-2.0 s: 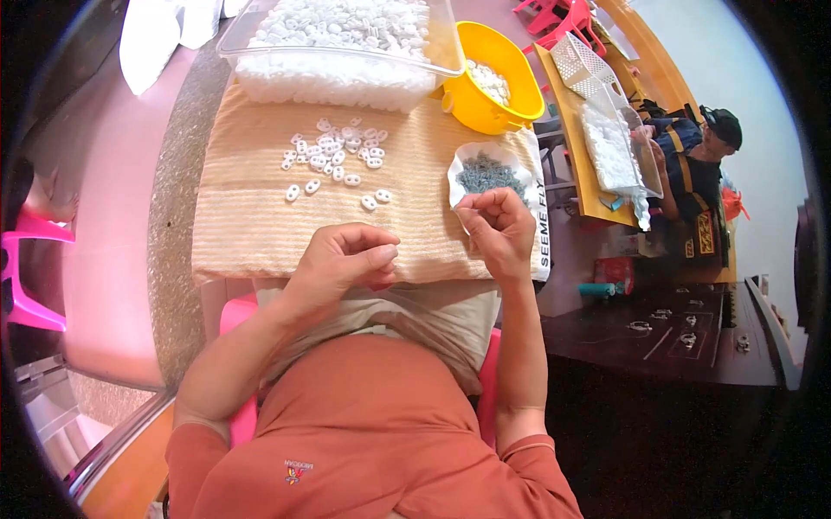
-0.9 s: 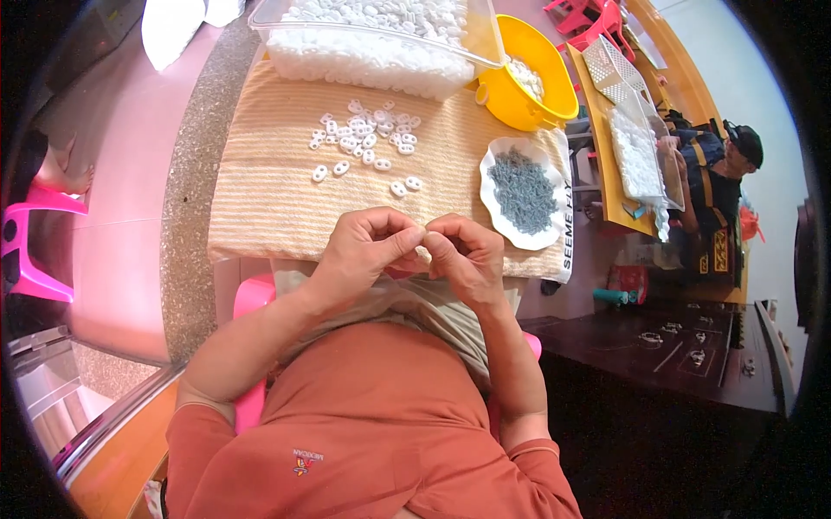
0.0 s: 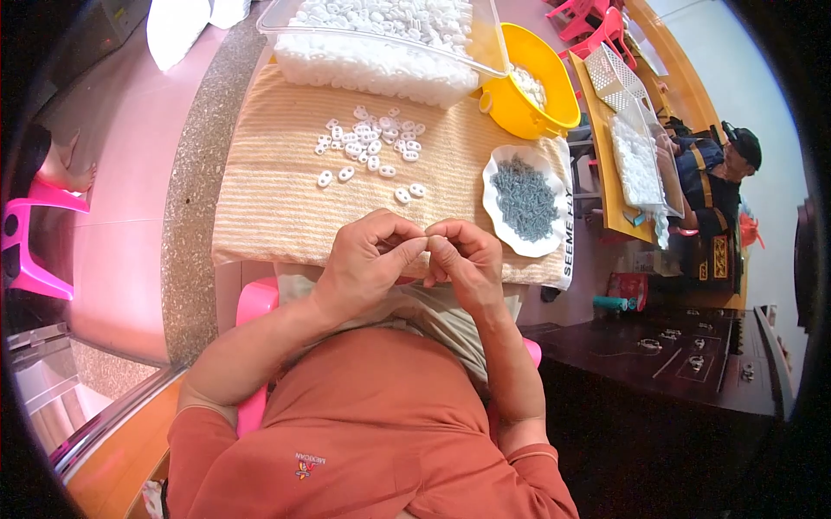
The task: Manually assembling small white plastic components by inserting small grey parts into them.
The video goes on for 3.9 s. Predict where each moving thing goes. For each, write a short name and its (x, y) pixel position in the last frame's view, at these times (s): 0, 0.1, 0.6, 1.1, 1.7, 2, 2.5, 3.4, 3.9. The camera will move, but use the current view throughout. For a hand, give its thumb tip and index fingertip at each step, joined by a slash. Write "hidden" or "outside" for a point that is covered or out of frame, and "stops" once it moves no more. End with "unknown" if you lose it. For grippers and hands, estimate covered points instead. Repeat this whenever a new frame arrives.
right hand: (435, 238)/(427, 239) (435, 240)/(427, 239) (429, 239)/(424, 237) (431, 235)/(422, 239) (431, 240)/(430, 242) (429, 243)/(427, 243) (449, 198)/(452, 194) (437, 235)/(432, 235) (431, 238)/(427, 239)

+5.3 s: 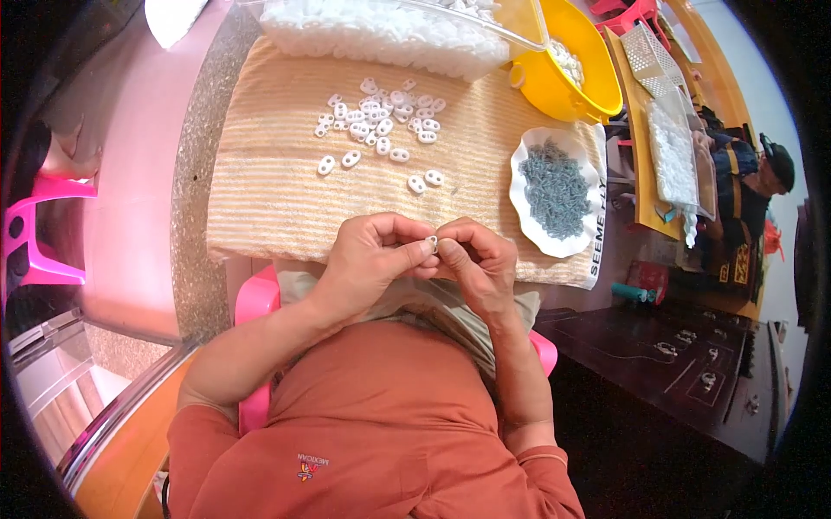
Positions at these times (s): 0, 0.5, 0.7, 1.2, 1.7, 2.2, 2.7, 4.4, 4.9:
white oval two-hole plastic shell: (434, 178) (434, 178) (434, 178) (434, 178) (434, 178) (434, 178) hidden (449, 214) (445, 214)
small white plastic insert: (431, 243) (434, 239) (434, 239) (433, 241) (434, 239) (425, 225) (422, 219) stops
small grey spring: hidden hidden hidden hidden (440, 238) (437, 228) (433, 217) (424, 213) (426, 217)
left hand: (427, 243)/(432, 237) (428, 241)/(435, 232) (429, 240)/(436, 232) (429, 241)/(432, 231) (429, 240)/(435, 229) (418, 225)/(422, 218) (414, 219)/(419, 209) (406, 216)/(409, 205) (407, 217)/(409, 207)
right hand: (443, 241)/(438, 242) (448, 243)/(443, 237) (449, 243)/(444, 238) (445, 246)/(439, 241) (449, 241)/(440, 237) (455, 197)/(453, 185) (440, 181)/(445, 172) (450, 227)/(443, 205) (450, 222)/(443, 202)

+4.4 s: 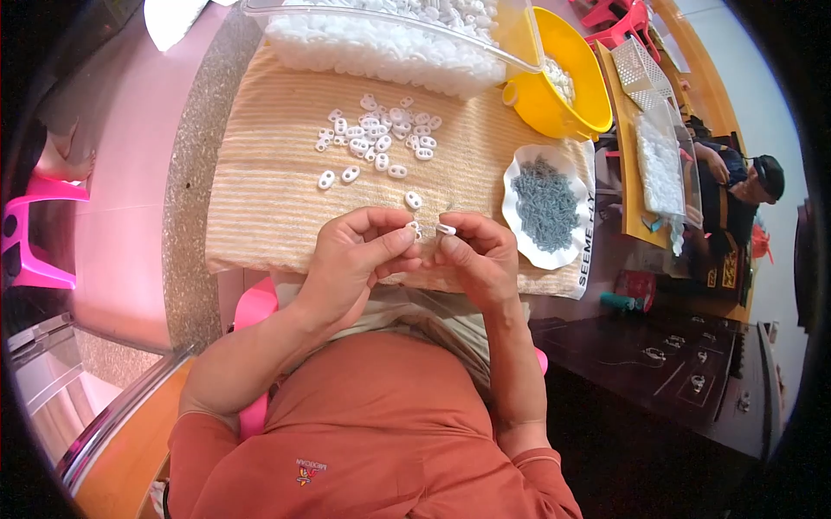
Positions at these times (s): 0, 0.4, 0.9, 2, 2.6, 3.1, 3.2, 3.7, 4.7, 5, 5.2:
white oval two-hole plastic shell: (445, 230) (442, 230) (438, 232) (437, 236) (433, 240) (432, 243) (434, 244) (439, 250) (439, 265) (440, 261) (450, 263)
small white plastic insert: (413, 230) (415, 232) hidden (417, 239) (419, 242) (422, 245) (423, 245) (429, 249) hidden hidden hidden
right hand: (446, 241)/(439, 220) (446, 236)/(439, 218) (441, 243)/(435, 217) (439, 249)/(435, 221) (432, 254)/(430, 225) (432, 257)/(428, 229) (433, 258)/(429, 230) (439, 261)/(434, 234) (438, 283)/(433, 252) (439, 274)/(433, 253) (446, 275)/(445, 259)

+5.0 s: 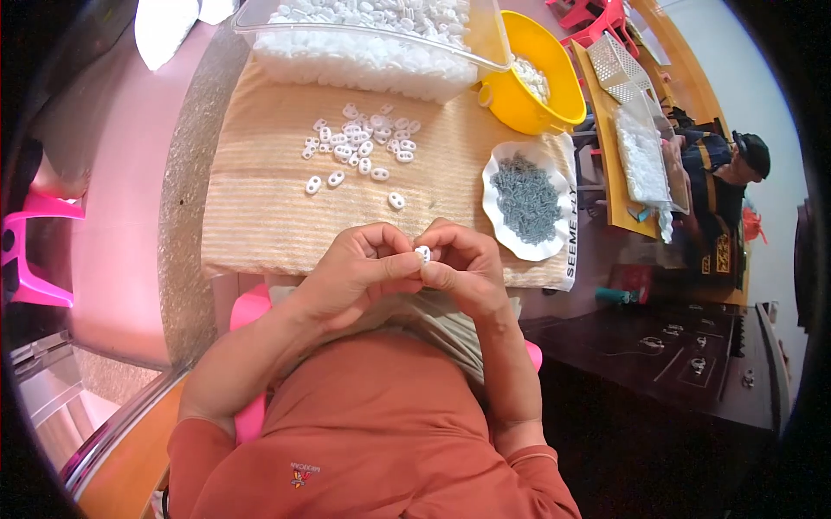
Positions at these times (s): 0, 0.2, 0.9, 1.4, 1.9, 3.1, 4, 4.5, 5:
small grey spring: (431, 204) (431, 204) (431, 204) hidden hidden hidden hidden (433, 223) (425, 229)
left hand: (413, 255)/(412, 254) (416, 257)/(416, 255) (404, 236)/(403, 240) (380, 212)/(380, 217) (370, 205)/(370, 208) (343, 168)/(338, 168) (315, 154)/(313, 141) (407, 222)/(407, 213) (404, 228)/(406, 216)
right hand: (423, 267)/(417, 248) (431, 268)/(429, 253) (584, 97)/(591, 91) (447, 199)/(448, 186) (439, 209)/(438, 201) (446, 227)/(443, 219) (443, 228)/(443, 223) (441, 219)/(436, 217) (432, 223)/(428, 220)

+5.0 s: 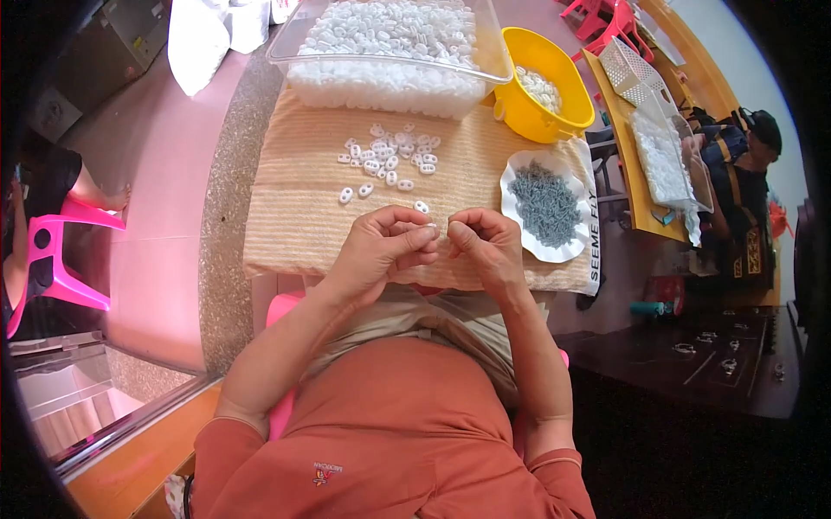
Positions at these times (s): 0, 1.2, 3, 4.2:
right hand: (452, 227)/(449, 225) (441, 245)/(439, 241) (442, 240)/(440, 241) (439, 244)/(433, 243)

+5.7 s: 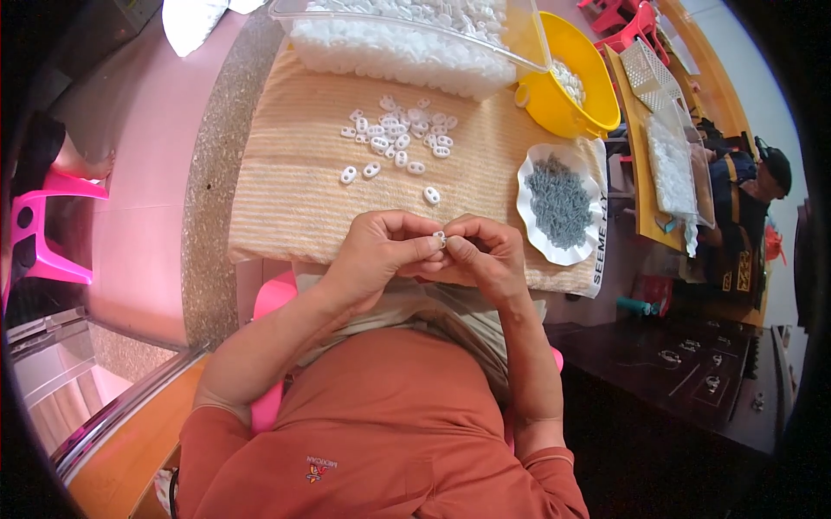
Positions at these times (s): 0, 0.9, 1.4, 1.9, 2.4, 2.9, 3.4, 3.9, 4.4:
small white plastic insert: (439, 239) (405, 192) (410, 196) stops
white oval two-hole plastic shell: (440, 152) (440, 152) (436, 159) (438, 166) (442, 166) (446, 173) (447, 174) (457, 179) (440, 207)
left hand: (435, 241)/(440, 232) (398, 196)/(400, 186) (404, 202)/(406, 189) stops
right hand: (451, 241)/(445, 239) (451, 164)/(451, 153) (447, 164)/(452, 156) (447, 171)/(452, 162) (457, 173)/(450, 161) (455, 177)/(450, 165) (453, 180)/(457, 167) (458, 186)/(464, 182) (443, 215)/(451, 205)

